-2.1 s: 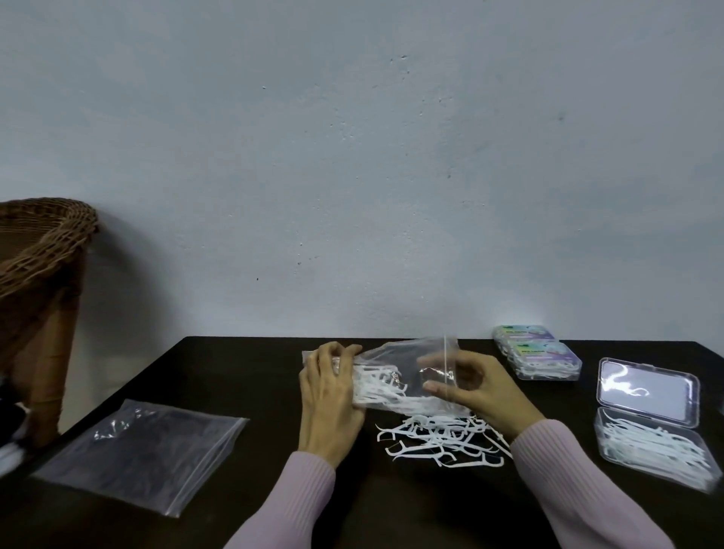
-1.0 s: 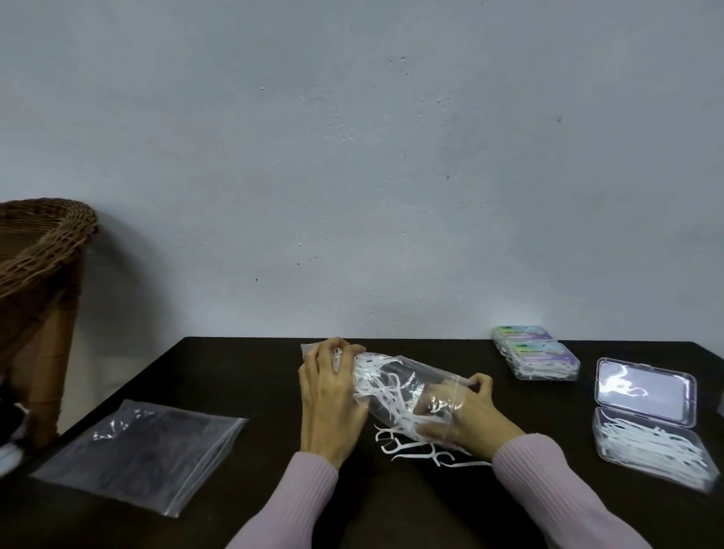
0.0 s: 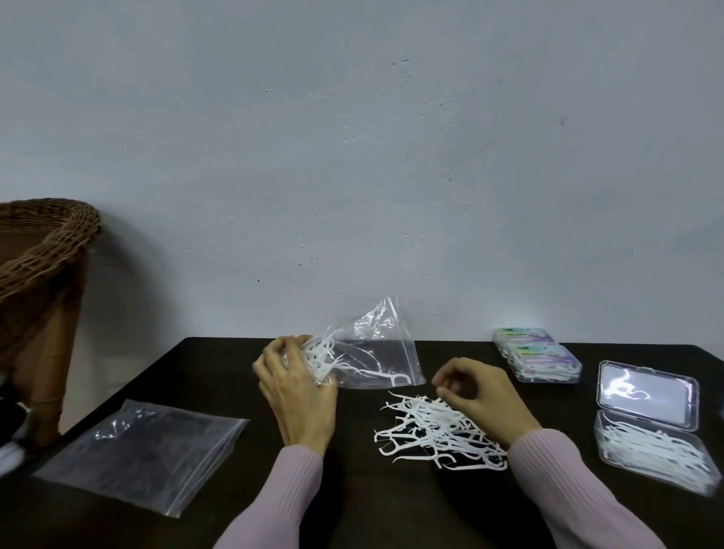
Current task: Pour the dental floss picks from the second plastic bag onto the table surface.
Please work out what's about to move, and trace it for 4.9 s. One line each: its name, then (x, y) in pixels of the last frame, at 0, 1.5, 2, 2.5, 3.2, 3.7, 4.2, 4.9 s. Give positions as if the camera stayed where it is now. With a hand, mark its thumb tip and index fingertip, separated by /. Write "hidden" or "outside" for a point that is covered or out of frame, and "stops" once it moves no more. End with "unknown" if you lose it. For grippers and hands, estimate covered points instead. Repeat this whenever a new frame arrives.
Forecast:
clear zip plastic bag: (360, 351) (388, 368) (406, 373) (420, 386) (420, 391) (405, 380) (357, 366) (350, 349)
left hand: (332, 374)/(300, 340) (361, 378)/(332, 346) (346, 401)/(369, 344) (386, 395)/(377, 344) (386, 405)/(384, 354) (363, 400)/(365, 351) (325, 378)/(312, 342) (326, 366)/(300, 350)
right hand: (435, 393)/(430, 384) (418, 383)/(410, 373) (415, 400)/(417, 344) (398, 403)/(397, 362) (413, 391)/(413, 381) (416, 397)/(415, 384) (440, 394)/(438, 384) (440, 408)/(440, 401)

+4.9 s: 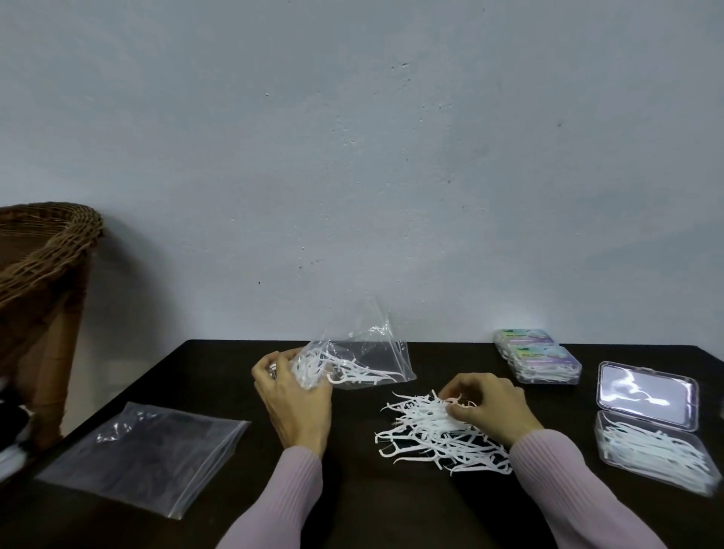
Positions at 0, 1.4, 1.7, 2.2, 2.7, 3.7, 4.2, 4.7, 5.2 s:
clear zip plastic bag: (351, 351) (386, 364) (359, 355) (377, 360) (371, 359) (406, 374) (420, 387) (428, 400) (409, 386)
left hand: (327, 368)/(301, 351) (354, 383)/(340, 342) (338, 376)/(318, 340) (356, 375)/(333, 342) (349, 375)/(327, 341) (337, 399)/(364, 332) (373, 393)/(366, 348) (397, 406)/(377, 356) (375, 395)/(354, 351)
right hand: (440, 409)/(440, 402) (435, 394)/(436, 393) (447, 399)/(448, 392) (433, 373)/(421, 378) (443, 392)/(444, 384) (429, 391)/(428, 346) (408, 403)/(406, 372) (395, 412)/(403, 381) (414, 395)/(425, 380)

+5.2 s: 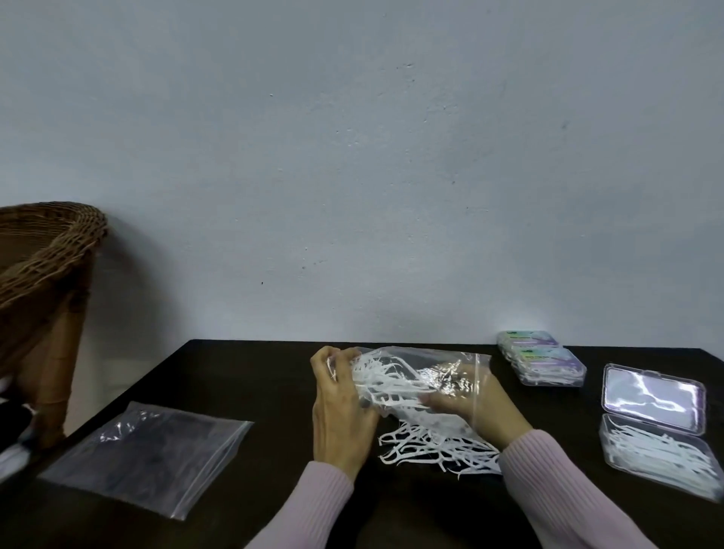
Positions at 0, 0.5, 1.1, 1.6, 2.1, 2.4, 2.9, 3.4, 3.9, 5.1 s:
clear zip plastic bag: (413, 387) (380, 366) (359, 346) (404, 373) (414, 382) (410, 382) (418, 386) (411, 385) (366, 375) (410, 375)
left hand: (378, 397)/(358, 352) (362, 377)/(327, 354) (344, 364)/(305, 359) (390, 385)/(348, 348) (349, 401)/(366, 346) (350, 400)/(360, 351) (385, 395)/(390, 355) (377, 382)/(374, 358) (325, 371)/(315, 345) (358, 386)/(362, 346)
right hand: (418, 397)/(429, 382) (444, 381)/(442, 371) (455, 404)/(443, 388) (437, 375)/(437, 364) (428, 424)/(427, 358) (436, 401)/(427, 374) (414, 418)/(404, 367) (421, 403)/(421, 392) (445, 401)/(439, 387) (437, 399)/(440, 395)

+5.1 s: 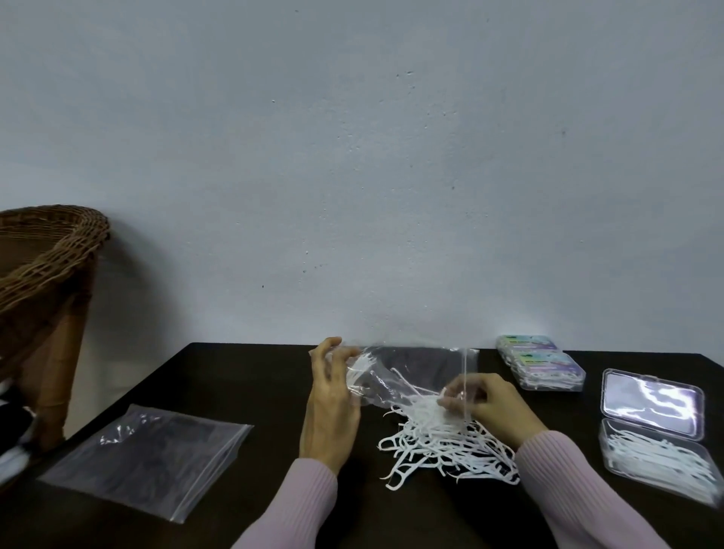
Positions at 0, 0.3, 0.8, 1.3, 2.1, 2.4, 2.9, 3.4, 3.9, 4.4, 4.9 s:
clear zip plastic bag: (409, 379) (367, 366) (375, 361) (354, 360) (405, 381) (412, 382) (447, 398) (443, 393) (408, 377) (391, 366) (344, 344)
left hand: (357, 390)/(362, 350) (321, 380)/(306, 346) (337, 379)/(322, 347) (317, 379)/(297, 351) (367, 387)/(335, 337) (370, 396)/(376, 378) (399, 420)/(404, 375) (370, 381)/(372, 366) (336, 364)/(345, 360) (341, 357)/(329, 339) (298, 343)/(296, 335)
right hand: (437, 403)/(440, 399) (447, 399)/(449, 399) (433, 383)/(434, 374) (459, 391)/(458, 382) (422, 402)/(424, 348) (426, 400)/(426, 364) (416, 405)/(410, 372) (427, 394)/(426, 387) (428, 396)/(433, 392) (431, 397)/(432, 387) (448, 395)/(446, 389)

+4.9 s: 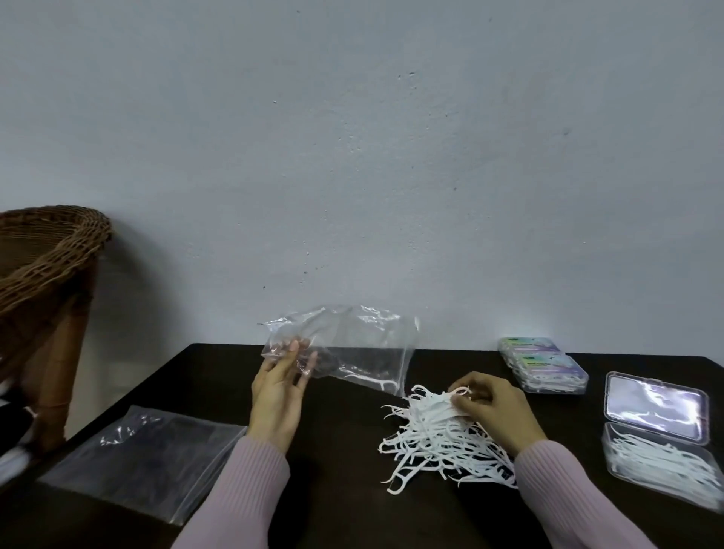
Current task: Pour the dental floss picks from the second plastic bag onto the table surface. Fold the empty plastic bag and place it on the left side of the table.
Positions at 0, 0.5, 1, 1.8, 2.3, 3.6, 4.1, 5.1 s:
clear zip plastic bag: (345, 345) (372, 347) (383, 365) (387, 370) (407, 362) (361, 388) (279, 406) (191, 447)
left hand: (299, 345)/(297, 336) (331, 357)/(330, 347) (332, 358)/(329, 345) (348, 371)/(351, 363) (346, 367)/(354, 366) (285, 428)/(289, 374) (182, 442)/(204, 387) (70, 471)/(123, 401)
right hand: (450, 397)/(447, 392) (438, 375)/(437, 373) (438, 414)/(432, 397) (437, 380)/(445, 360) (459, 369)/(466, 361) (434, 373)/(423, 331) (339, 403)/(339, 353) (218, 463)/(237, 427)

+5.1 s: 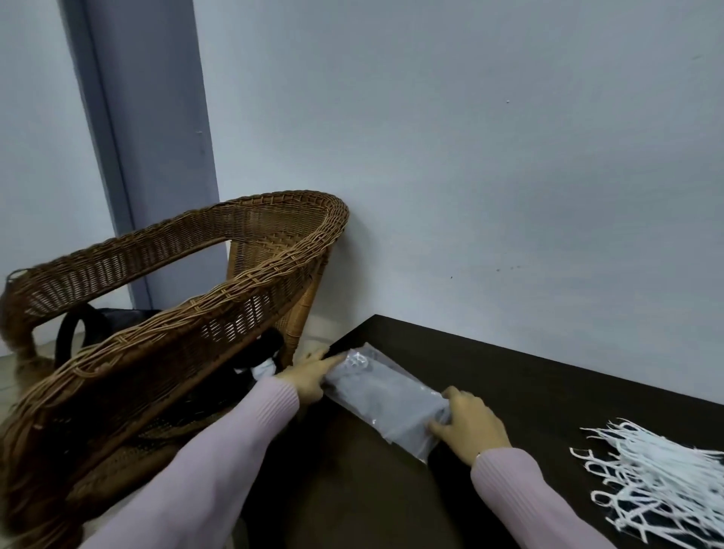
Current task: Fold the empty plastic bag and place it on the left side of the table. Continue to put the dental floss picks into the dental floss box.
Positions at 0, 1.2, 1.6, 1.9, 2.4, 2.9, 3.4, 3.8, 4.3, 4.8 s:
clear zip plastic bag: (385, 398) (388, 404) (366, 400) stops
pile of white floss picks: (662, 481) (662, 481) (662, 481) (662, 481) (703, 498) (684, 498) (663, 495) (680, 501) stops
small bunch of white floss picks: hidden hidden hidden hidden hidden hidden hidden (708, 461) outside outside
few white floss picks: hidden hidden hidden hidden hidden hidden hidden (639, 457) (649, 434) outside
left hand: (315, 385)/(346, 346) (354, 389)/(365, 359) (462, 398)/(477, 383) (619, 451)/(619, 423) (700, 483)/(692, 446) (673, 473)/(681, 443) (652, 489)/(658, 459) (642, 462)/(648, 452) (652, 443)/(655, 427) outside
right hand: (423, 419)/(435, 395) (434, 410)/(435, 399) (512, 415)/(499, 400) (664, 462)/(648, 440) outside outside (688, 479)/(679, 455) (718, 471)/(710, 460) outside outside

